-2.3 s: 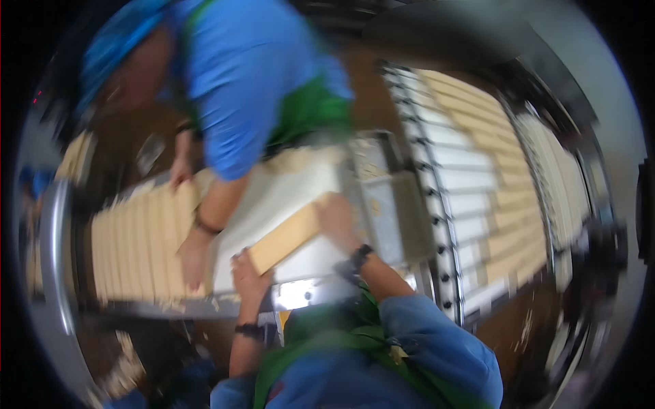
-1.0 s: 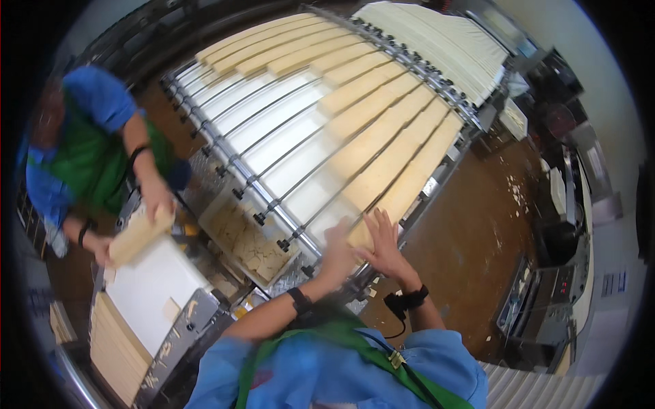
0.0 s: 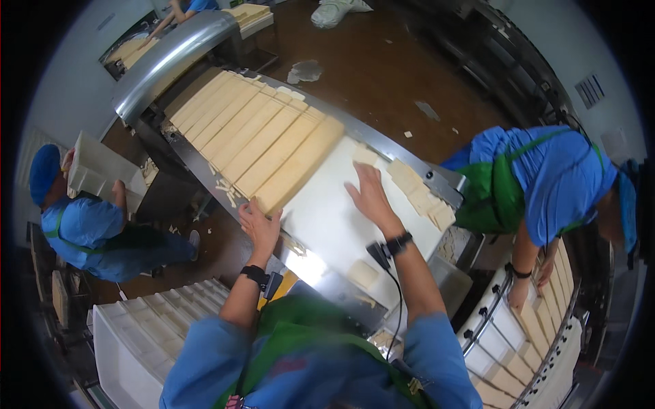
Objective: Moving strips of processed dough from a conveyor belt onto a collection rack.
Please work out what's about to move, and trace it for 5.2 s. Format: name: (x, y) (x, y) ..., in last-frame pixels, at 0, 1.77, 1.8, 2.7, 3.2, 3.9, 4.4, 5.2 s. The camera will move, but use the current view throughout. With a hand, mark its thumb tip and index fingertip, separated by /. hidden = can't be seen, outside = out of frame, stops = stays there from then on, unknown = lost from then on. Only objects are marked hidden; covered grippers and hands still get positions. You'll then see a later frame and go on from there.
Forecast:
long pale dough strip: (300, 167) (511, 328) (513, 327) (536, 355) stops
long pale dough strip: hidden hidden hidden hidden (298, 165) (288, 160) (344, 195) (488, 332)
left hand: (277, 212)/(252, 198) (483, 316)/(506, 301) (486, 317)/(508, 302) (497, 317)/(509, 305) (331, 223)/(323, 207) (276, 197)/(255, 179) (315, 222)/(303, 192) (453, 315)/(478, 303)
right hand: (347, 185)/(355, 163) (523, 334)/(526, 337) (524, 333)/(527, 336) (510, 347)/(527, 343) (397, 237)/(402, 214) (315, 132)/(326, 124) (386, 183)/(401, 182) (507, 344)/(509, 346)

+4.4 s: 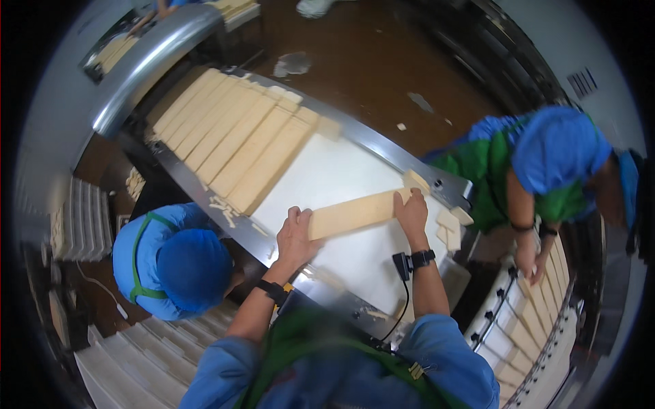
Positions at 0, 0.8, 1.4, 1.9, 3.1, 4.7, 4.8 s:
long pale dough strip: (354, 214) (494, 338) (498, 342) (513, 353) hidden (523, 366) (523, 366)
long pale dough strip: hidden hidden hidden hidden (276, 164) (497, 354) (493, 366)
left hand: (322, 241)/(308, 210) (462, 324)/(487, 313) (484, 346)/(498, 327) (489, 337)/(504, 326) (269, 204)/(244, 188) (459, 344)/(484, 328) (468, 369)/(490, 351)
right hand: (394, 195)/(408, 192) (510, 344)/(512, 345) (504, 342)/(507, 348) (485, 339)/(502, 335) (304, 133)/(313, 119) (506, 358)/(505, 357) (501, 367)/(497, 367)

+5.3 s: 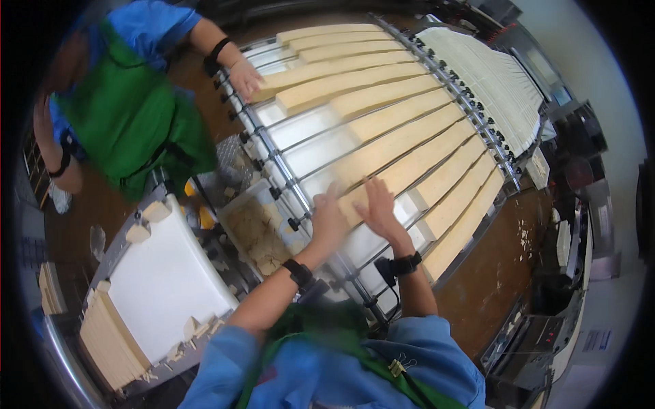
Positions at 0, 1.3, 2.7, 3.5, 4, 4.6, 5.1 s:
long pale dough strip: (387, 185) hidden (404, 172) stops
long pale dough strip: hidden (119, 336) (305, 250) (397, 219) (406, 213) stops
left hand: (344, 215)/(334, 180) (149, 348)/(138, 357) (265, 287)/(252, 258) (344, 252)/(351, 227) (251, 267)/(233, 245) (152, 360)/(146, 373) (146, 354)/(136, 363)
right hand: (357, 203)/(373, 179) (111, 300)/(102, 287) (367, 208)/(377, 203) (354, 254)/(364, 224) (336, 245)/(344, 213) (129, 327)/(117, 315) (108, 308)/(102, 294)

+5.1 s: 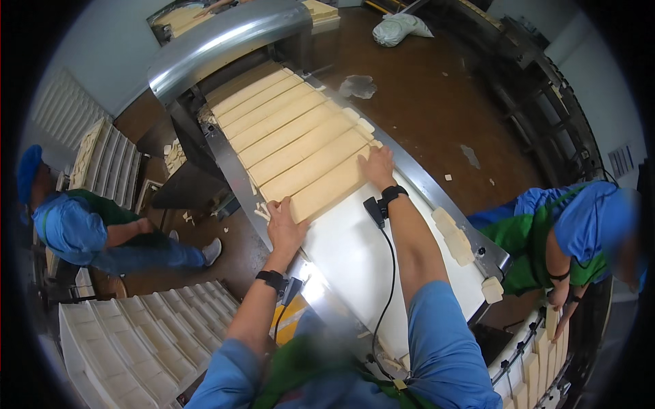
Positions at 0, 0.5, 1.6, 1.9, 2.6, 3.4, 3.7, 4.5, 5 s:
long pale dough strip: (330, 188) (367, 224) outside outside outside hidden hidden hidden hidden
left hand: (306, 222)/(288, 198) (328, 247)/(319, 217) outside outside outside (301, 246)/(285, 232) (267, 238)/(254, 229) (294, 215)/(279, 198) (306, 217)/(287, 193)
right hand: (358, 157)/(372, 148) (402, 209)/(416, 213) outside outside outside (403, 289)/(418, 266) (330, 247)/(337, 221) (348, 165)/(360, 155) (362, 153)/(377, 145)

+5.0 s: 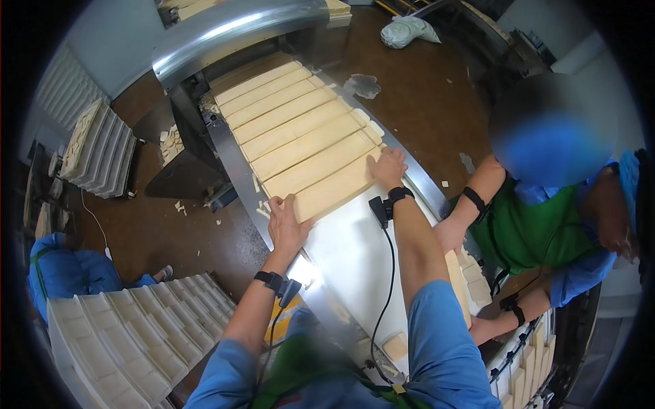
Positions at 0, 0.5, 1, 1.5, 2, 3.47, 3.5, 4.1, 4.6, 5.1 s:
long pale dough strip: (334, 190) (372, 221) (414, 306) outside outside outside outside outside outside hidden
small dough offcut: hidden hidden hidden hidden hidden outside outside (377, 393) (410, 400) hidden
short dough block: hidden hidden hidden hidden hidden outside outside (492, 408) outside hidden
left hand: (311, 222)/(293, 196) (330, 243)/(320, 216) (356, 289)/(372, 263) outside outside outside outside (372, 393)/(396, 379) (403, 398)/(424, 390) (435, 376)/(454, 365)
right hand: (370, 158)/(386, 151) (406, 208)/(422, 203) (429, 305)/(438, 310) outside outside outside outside (490, 408)/outside (488, 408)/outside (472, 391)/(487, 377)

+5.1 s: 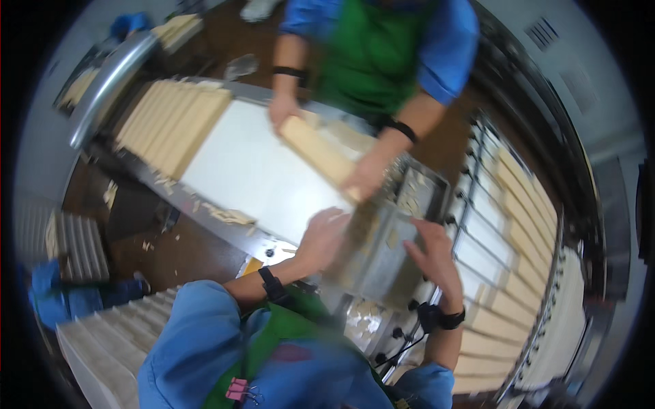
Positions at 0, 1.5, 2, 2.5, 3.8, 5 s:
long pale dough strip: (198, 133) (245, 149) (354, 189) (487, 257) hidden hidden
long pale dough strip: hidden hidden hidden hidden (182, 130) (198, 133)
left hand: (342, 241)/(351, 218) (231, 190)/(222, 160) (293, 199)/(296, 169) (450, 251)/(472, 228) (290, 219)/(293, 205) (195, 168)/(177, 156)
right hand: (407, 244)/(415, 219) (302, 146)/(322, 144) (381, 193)/(402, 194) (494, 260)/(497, 266) (376, 190)/(381, 168) (227, 109)/(235, 99)

